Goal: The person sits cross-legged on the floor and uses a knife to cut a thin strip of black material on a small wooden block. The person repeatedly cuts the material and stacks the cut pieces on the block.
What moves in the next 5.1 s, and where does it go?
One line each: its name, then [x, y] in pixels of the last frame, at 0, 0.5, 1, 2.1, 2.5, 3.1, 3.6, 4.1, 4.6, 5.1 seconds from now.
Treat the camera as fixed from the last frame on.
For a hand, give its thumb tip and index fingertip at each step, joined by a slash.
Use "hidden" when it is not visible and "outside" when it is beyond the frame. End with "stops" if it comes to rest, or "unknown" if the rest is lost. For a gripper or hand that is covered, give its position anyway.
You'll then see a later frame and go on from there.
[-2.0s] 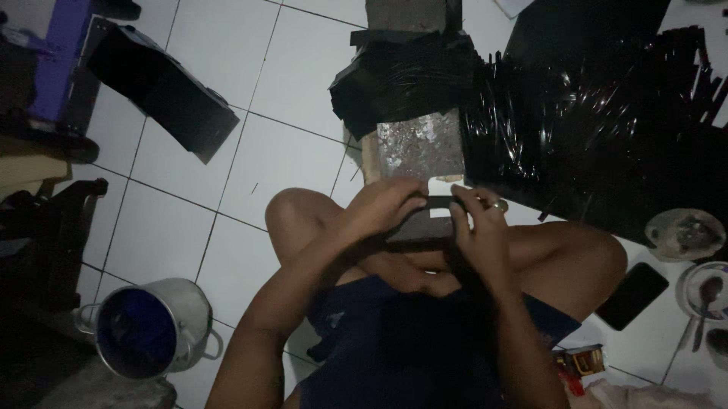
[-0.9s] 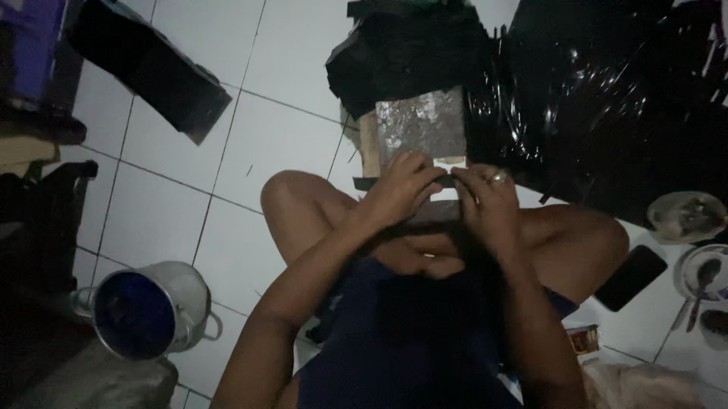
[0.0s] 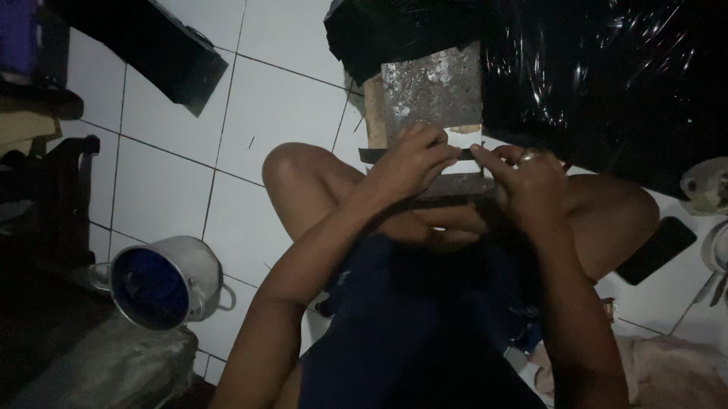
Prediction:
thin black strip: [423, 155] [427, 162] [448, 164] [474, 164] [481, 161] [516, 165] [452, 210] [422, 153] [394, 164] [394, 166]
left hand: [451, 164]/[456, 155] [473, 161]/[475, 151] [468, 164]/[473, 156] [472, 165]/[480, 160] [465, 168]/[487, 160] [475, 173]/[492, 155] [479, 163]/[491, 144] [437, 172]/[446, 151] [447, 176]/[454, 160] [439, 175]/[456, 165]
right hand: [499, 171]/[473, 153] [490, 138]/[489, 147] [501, 140]/[496, 153] [511, 138]/[509, 149] [514, 143]/[512, 149] [583, 175]/[594, 182] [421, 282]/[428, 262] [479, 172]/[483, 150] [468, 174]/[468, 156] [482, 188]/[467, 167]

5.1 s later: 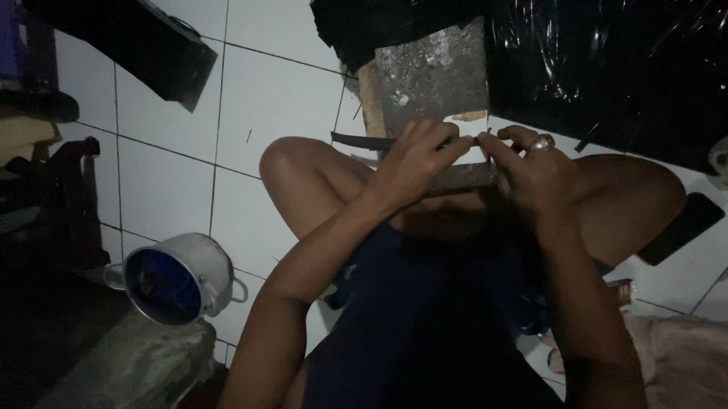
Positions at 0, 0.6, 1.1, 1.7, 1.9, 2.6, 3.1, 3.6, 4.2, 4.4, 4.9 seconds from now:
thin black strip: [404, 144] [414, 151] [441, 150] [470, 142] [477, 141] [484, 138] [494, 134] [502, 130] [557, 113] hidden hidden
left hand: [452, 151]/[471, 139] [468, 149]/[486, 134] [457, 152]/[473, 140] [464, 149]/[479, 138] [468, 148]/[482, 138] [471, 149]/[483, 139] [476, 151]/[487, 139] [476, 151]/[489, 141] [476, 153]/[500, 139] [478, 155]/[495, 138] [470, 144]/[482, 128]
right hand: [501, 162]/[483, 139] [496, 120]/[500, 128] [502, 117]/[498, 127] [504, 108]/[502, 121] [504, 103]/[503, 115] [517, 106]/[510, 120] [527, 102]/[520, 115] [532, 112]/[529, 129] [679, 95]/[679, 94] outside/[713, 94] [557, 110]/[567, 105]

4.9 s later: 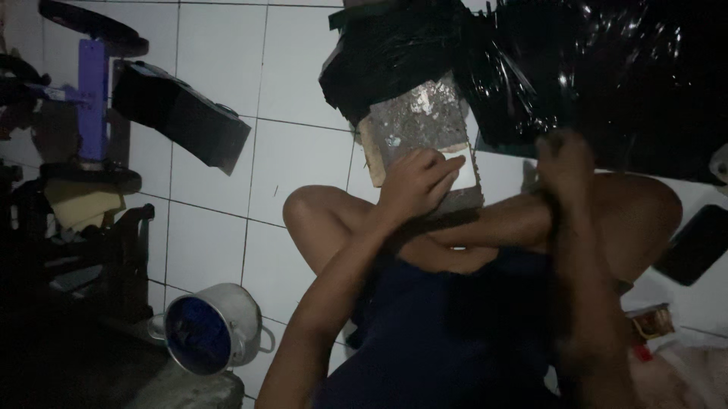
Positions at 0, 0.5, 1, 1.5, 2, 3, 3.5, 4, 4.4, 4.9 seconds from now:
thin black strip: hidden hidden hidden hidden outside [419, 181] [416, 186] [422, 183] [442, 178] [470, 175]
left hand: [454, 172]/[462, 158] [389, 43]/[377, 21] [400, 23]/[394, 16] [409, 19]/[402, 20] [385, 0]/[385, 1] [441, 181]/[444, 172] [434, 190]/[447, 179] [452, 181]/[461, 172] stops
right hand: [540, 142]/[549, 137] [511, 181]/[520, 178] [510, 177]/[518, 179] [508, 178]/[518, 178] [508, 180]/[517, 179] [465, 180]/[458, 165] [476, 193]/[460, 173] [476, 163]/[478, 169] [485, 151]/[484, 165] [502, 147]/[498, 159]

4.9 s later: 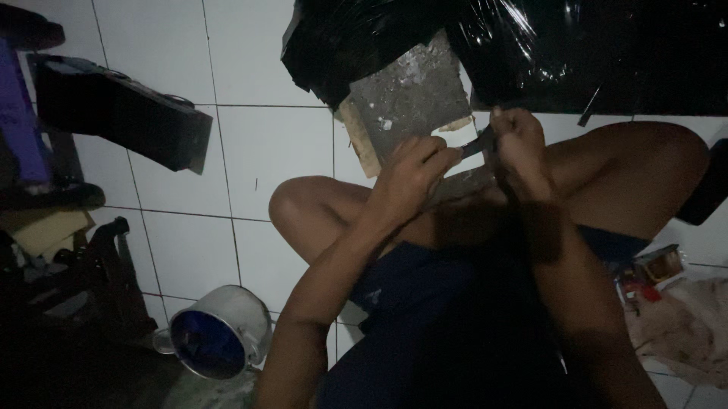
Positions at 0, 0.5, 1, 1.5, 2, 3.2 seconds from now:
thin black strip: [464, 152] [468, 152] [474, 148] [491, 133] [579, 170] [386, 179]
left hand: [448, 164]/[459, 153] [454, 167]/[464, 154] [457, 169]/[470, 155] [471, 167]/[480, 148] [499, 146]/[508, 141] [399, 190]/[402, 165]
right hand: [496, 111]/[493, 124] [497, 105]/[497, 117] [496, 109]/[499, 122] [538, 100]/[533, 108] [679, 162]/[671, 156] [445, 169]/[441, 152]

